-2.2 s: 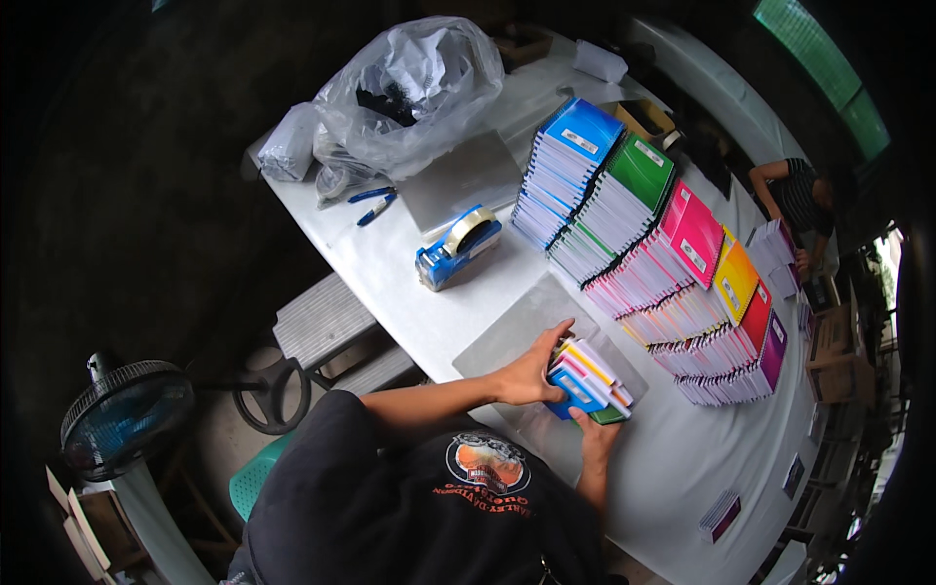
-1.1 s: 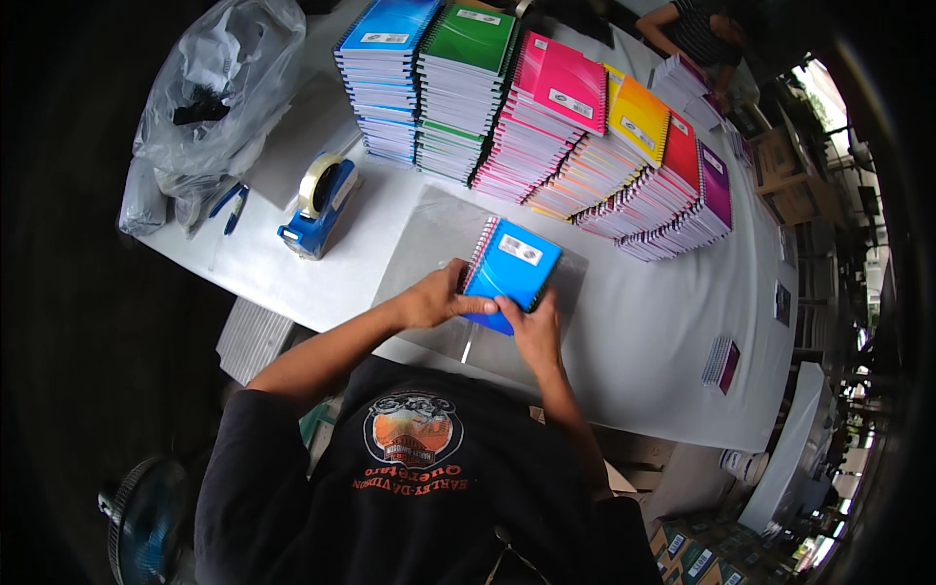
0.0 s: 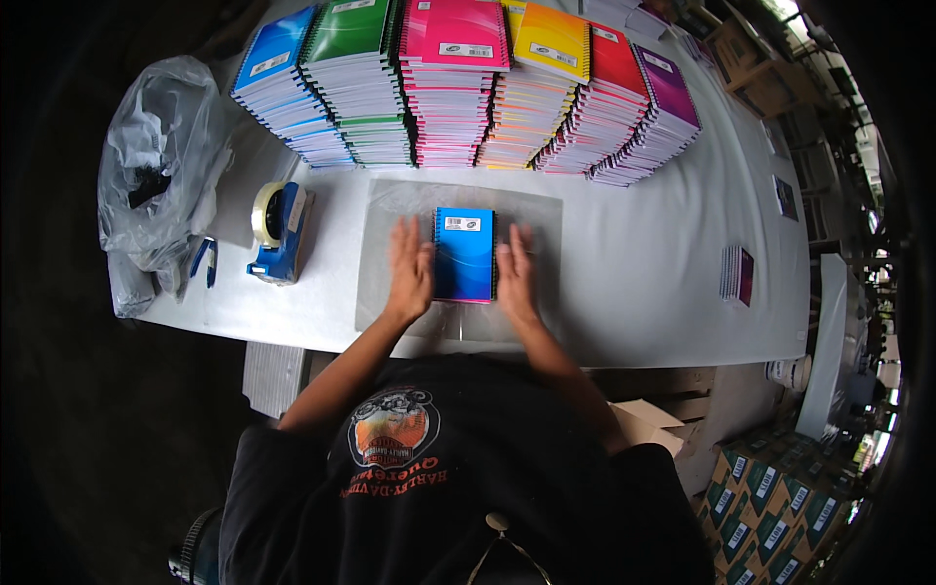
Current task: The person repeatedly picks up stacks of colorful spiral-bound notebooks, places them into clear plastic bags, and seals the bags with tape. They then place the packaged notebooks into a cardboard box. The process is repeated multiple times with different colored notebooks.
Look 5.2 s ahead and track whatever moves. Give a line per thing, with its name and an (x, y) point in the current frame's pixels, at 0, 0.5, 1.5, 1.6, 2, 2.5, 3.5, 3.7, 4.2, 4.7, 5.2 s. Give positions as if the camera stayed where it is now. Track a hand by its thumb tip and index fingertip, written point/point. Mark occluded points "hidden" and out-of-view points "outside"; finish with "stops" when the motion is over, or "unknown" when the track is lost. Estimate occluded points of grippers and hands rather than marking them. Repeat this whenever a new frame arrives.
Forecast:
left hand: (427, 251)/(410, 218) (396, 256)/(370, 237) (382, 238)/(382, 258) (381, 233)/(379, 251) (370, 236)/(365, 247) (377, 241)/(372, 251) (406, 273)/(393, 280) (444, 267)/(437, 274) (441, 243)/(454, 208) (447, 151)/(441, 151) (456, 262)/(454, 219)
right hand: (499, 249)/(515, 225) (526, 273)/(537, 253) (538, 247)/(543, 262) (535, 242)/(540, 259) (532, 238)/(538, 247) (542, 241)/(544, 243) (518, 282)/(527, 284) (489, 262)/(498, 269) (458, 275)/(469, 284) (461, 277)/(470, 281) (458, 274)/(463, 276)

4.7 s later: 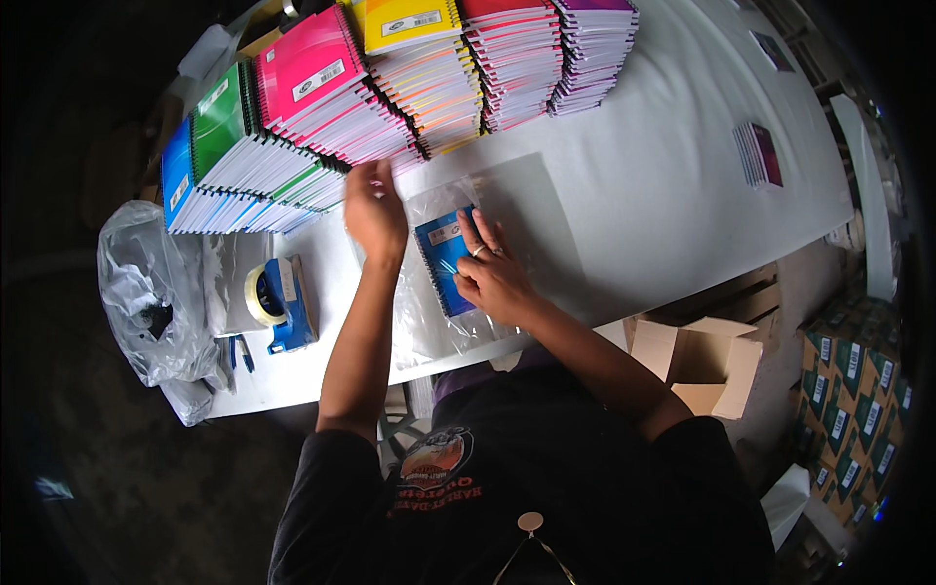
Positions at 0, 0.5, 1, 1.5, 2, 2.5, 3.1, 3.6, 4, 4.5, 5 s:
bundle of spiral notebooks with blue and purple outer covers: (452, 262) (460, 261) (468, 255) (466, 256) (462, 259) (427, 254) (426, 259) (427, 264) (423, 272) (426, 260) (427, 261)
clear plastic wrapping sheet: (446, 268) (460, 268) (464, 264) (461, 266) (463, 269) (426, 265) (424, 262) (427, 266) (424, 280) (425, 271) (427, 270)
blue tape dispenser: (281, 304) (281, 304) (281, 304) (281, 304) (281, 304) (281, 304) (281, 304) (281, 304) (281, 304) (301, 311) (306, 304)
left hand: (387, 164)/(384, 165) (451, 263)/(429, 223) (272, 341)/(266, 335) (301, 363)/(308, 362) (460, 260)/(414, 261) (413, 274)/(375, 238) (474, 308)/(404, 259) (431, 270)/(426, 253) (280, 355)/(265, 350) (308, 327)/(319, 335) (308, 339)/(314, 339)
right hand: (461, 277)/(472, 276) (455, 276)/(464, 273) (482, 275)/(478, 284) (476, 277)/(445, 227) (469, 285)/(437, 225) (436, 279)/(451, 199) (441, 290)/(443, 242) (445, 286)/(432, 265) (448, 292)/(439, 294) (448, 280)/(443, 284) (449, 277)/(446, 287)

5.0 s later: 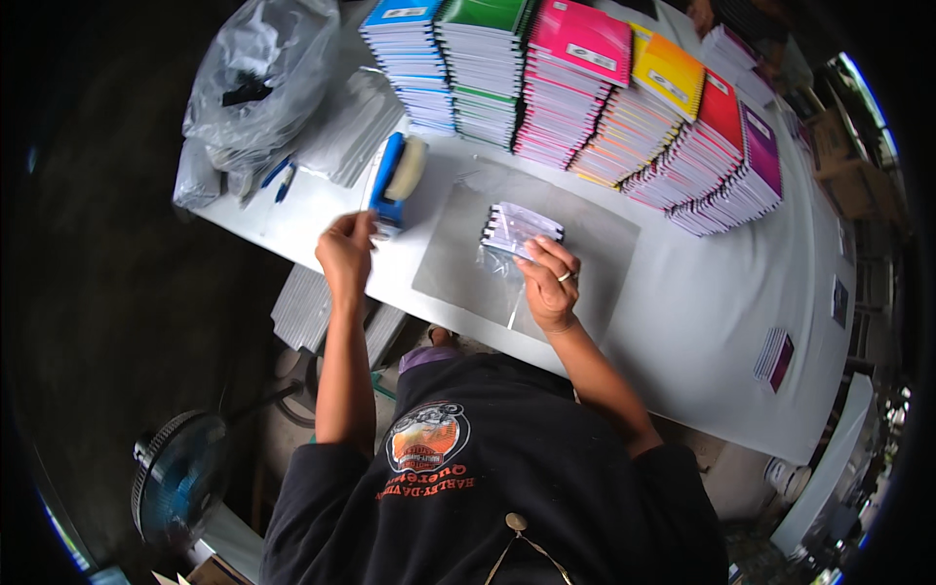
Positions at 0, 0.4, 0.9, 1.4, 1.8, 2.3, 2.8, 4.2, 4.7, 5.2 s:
bundle of spiral notebooks with blue and purple outer covers: (522, 234) (521, 233) (514, 232) (519, 233) (502, 223) (513, 230) (528, 218) stops
clear plastic wrapping sheet: (519, 240) (518, 240) (513, 238) (516, 238) (502, 223) (513, 230) (528, 218) stops
blue tape dispenser: (392, 184) (459, 186) (459, 186) (431, 184) (398, 184) stops
left hand: (367, 212)/(368, 217) (458, 226)/(467, 238) (497, 263)/(476, 287) (414, 198)/(378, 175) (337, 208)/(341, 202) (511, 264)/(497, 188) (461, 221)/(452, 141) (520, 248)/(498, 177) (517, 213)/(530, 198) (368, 202)/(363, 186)
right hand: (525, 259)/(521, 264) (524, 262)/(519, 262) (521, 266)/(517, 230) (508, 290)/(524, 230) (506, 241)/(551, 167) (503, 252)/(537, 197) (606, 228)/(662, 194) (492, 251)/(516, 214) (514, 244)/(518, 217) (526, 238)/(526, 235)

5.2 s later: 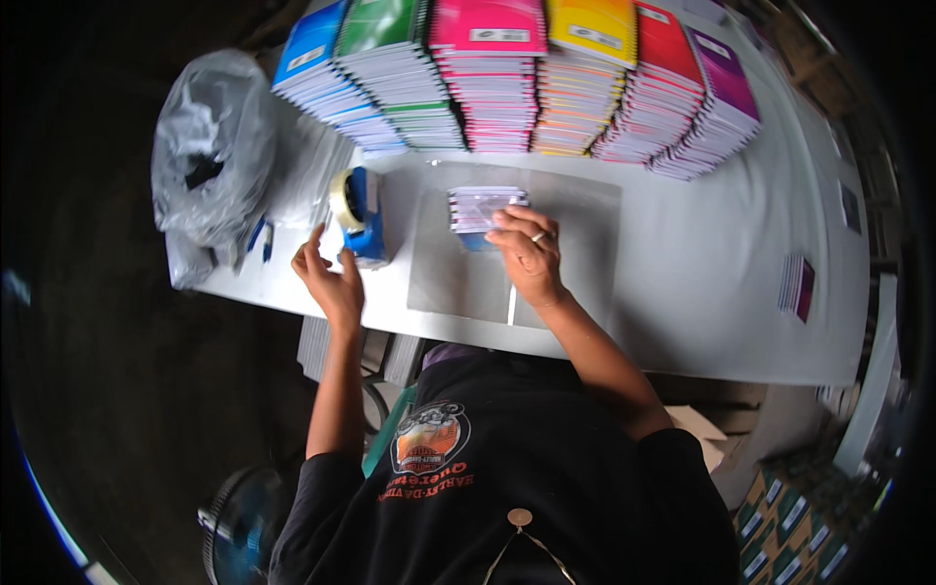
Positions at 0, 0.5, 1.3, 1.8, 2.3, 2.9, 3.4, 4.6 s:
bundle of spiral notebooks with blue and purple outer covers: (487, 214) (484, 214) (479, 215) (773, 270) (761, 290) (765, 296) (780, 294) (781, 297)
clear plastic wrapping sheet: (487, 214) (484, 214) (479, 215) (773, 270) (761, 290) (765, 296) (780, 294) (781, 297)
purple spiral notebook: (724, 75) (724, 75) (724, 75) (724, 75) (724, 75) (724, 75) (722, 63) (503, 235)
left hand: (338, 250)/(329, 236) (331, 280)/(334, 288) (410, 232)/(402, 228) (438, 245)/(410, 214) (509, 289)/(492, 245) (609, 314)/(615, 273) (710, 118)/(726, 79) (506, 263)/(503, 228)
right hand: (499, 237)/(495, 236) (495, 238)/(491, 238) (471, 239)/(459, 195) (748, 299)/(773, 295) (763, 268)/(797, 258) (769, 287)/(792, 297) (773, 265)/(801, 258) (514, 210)/(524, 178)

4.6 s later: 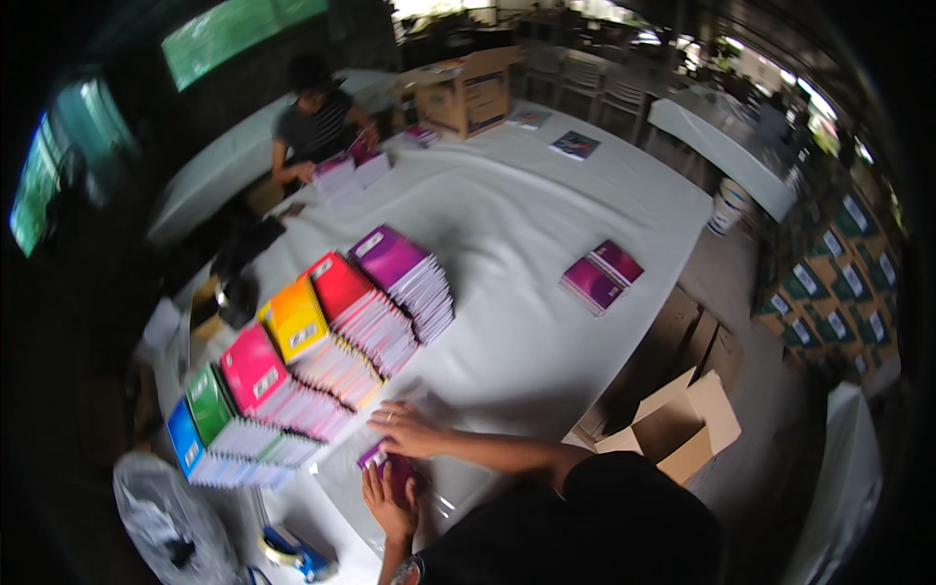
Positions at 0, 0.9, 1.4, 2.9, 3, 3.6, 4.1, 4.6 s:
red spiral notebooks: (338, 284) (342, 273) (355, 270) (347, 452) (326, 461) (395, 471) (396, 492) (396, 492)
yellow spiral notebook: (295, 317) (295, 317) (292, 307) (435, 474) (442, 459) (465, 459) (387, 464) (390, 461)
left hand: (410, 484)/(387, 466) (357, 306)/(335, 276) (354, 309)/(336, 282) (393, 475)/(372, 453) (371, 485)/(352, 462) (423, 511)/(419, 486) (378, 482)/(355, 462) (324, 389)/(284, 356)
right hand: (386, 448)/(373, 424) (519, 288)/(525, 262) (582, 284)/(607, 259) (416, 424)/(397, 422) (429, 467)/(408, 443) (455, 455)/(444, 457) (405, 452)/(401, 438) (372, 388)/(362, 353)

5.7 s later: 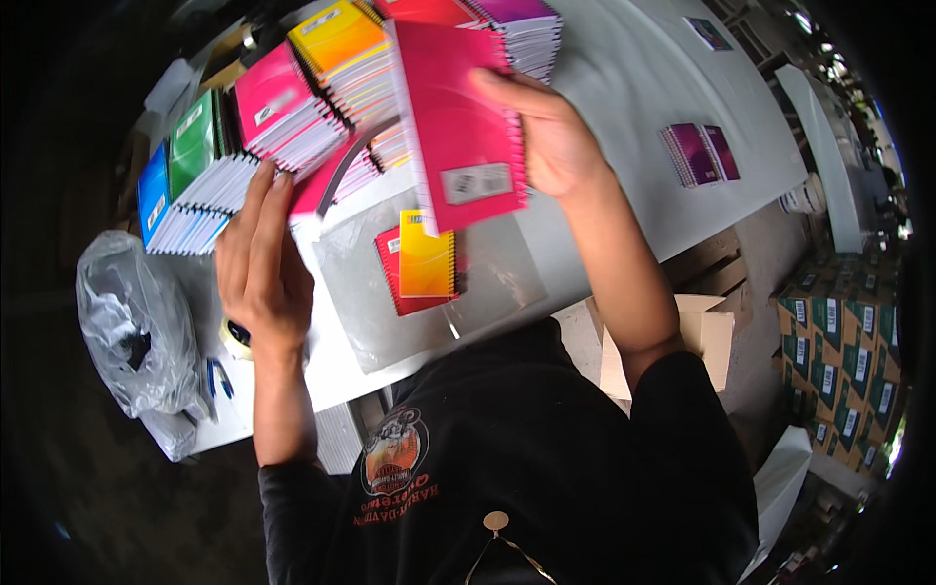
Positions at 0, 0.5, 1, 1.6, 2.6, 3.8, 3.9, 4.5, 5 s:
pink spiral notebook: (459, 127) (429, 261) (420, 261) (429, 274) (408, 222) hidden hidden hidden hidden
pink spiral notebook: (325, 181) (390, 274) (390, 274) (390, 274) (369, 260) hidden hidden hidden hidden
green spiral notebook: (193, 143) (193, 143) (190, 142) (379, 252) (407, 257) hidden hidden hidden hidden
green spiral notebook: hidden hidden (199, 147) (449, 158) (434, 295) (434, 267) (442, 273) (427, 299) (435, 299)
blue spiral notebook: (154, 193) (154, 193) (154, 193) (154, 193) (154, 193) (150, 201) (145, 209) (434, 316) (442, 313)
left hand: (286, 217)/(287, 177) (354, 298)/(347, 276) (192, 185)/(183, 158) (400, 309)/(405, 279) (414, 290)/(373, 258) (153, 257)/(133, 241) (142, 294)/(134, 281) (436, 320)/(393, 262) (427, 309)/(406, 269)
right hand: (491, 76)/(443, 71) (445, 250)/(459, 215) (441, 252)/(442, 207) (475, 151)/(448, 138) (419, 282)/(418, 246) (436, 259)/(424, 254) (444, 257)/(428, 261) (440, 332)/(427, 248) (443, 290)/(437, 253)

